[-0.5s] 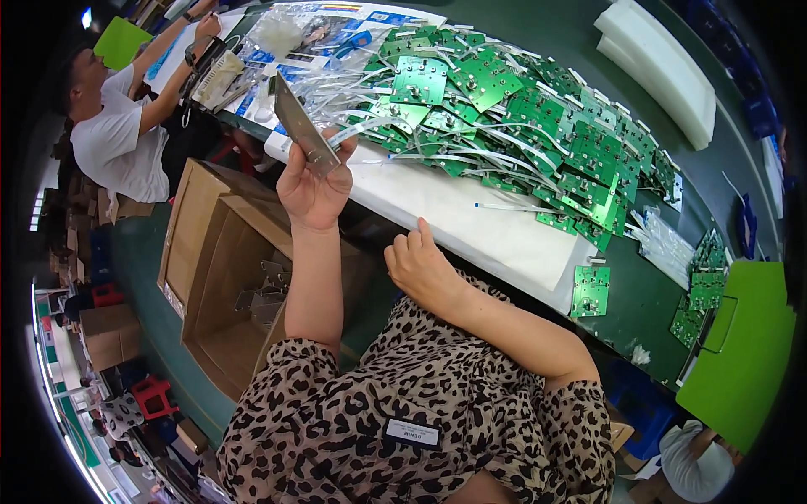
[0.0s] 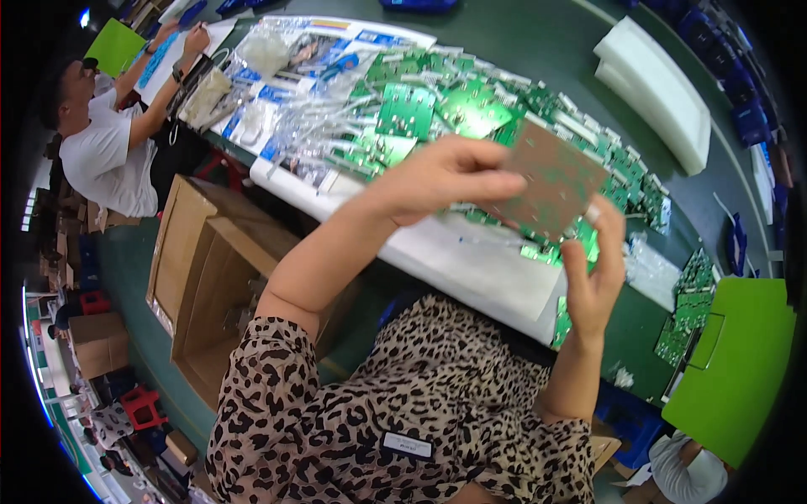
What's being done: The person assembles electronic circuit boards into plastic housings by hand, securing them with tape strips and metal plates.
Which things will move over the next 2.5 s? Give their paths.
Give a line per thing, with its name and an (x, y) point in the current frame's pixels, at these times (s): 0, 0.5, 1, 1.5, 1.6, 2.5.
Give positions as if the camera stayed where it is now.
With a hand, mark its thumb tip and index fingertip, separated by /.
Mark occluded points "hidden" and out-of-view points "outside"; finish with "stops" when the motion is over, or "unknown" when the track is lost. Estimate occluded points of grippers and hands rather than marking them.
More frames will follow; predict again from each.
brown-backed circuit board with ribbon cable: (545, 180) (689, 286) (653, 365) (681, 312) (686, 299) (636, 264)
blue plastic housing: (419, 4) (419, 4) (420, 7) (589, 53) (631, 133) (629, 284)
left hand: (517, 186)/(529, 186) (471, 0)/(470, 14) (420, 17)/(415, 18) (546, 51)/(556, 42) (589, 131)/(598, 106) (622, 277)/(615, 231)
right hand: (563, 237)/(582, 210) (690, 314)/(689, 305) (658, 384)/(658, 380) (681, 333)/(681, 335) (682, 321)/(685, 319) (643, 290)/(644, 296)

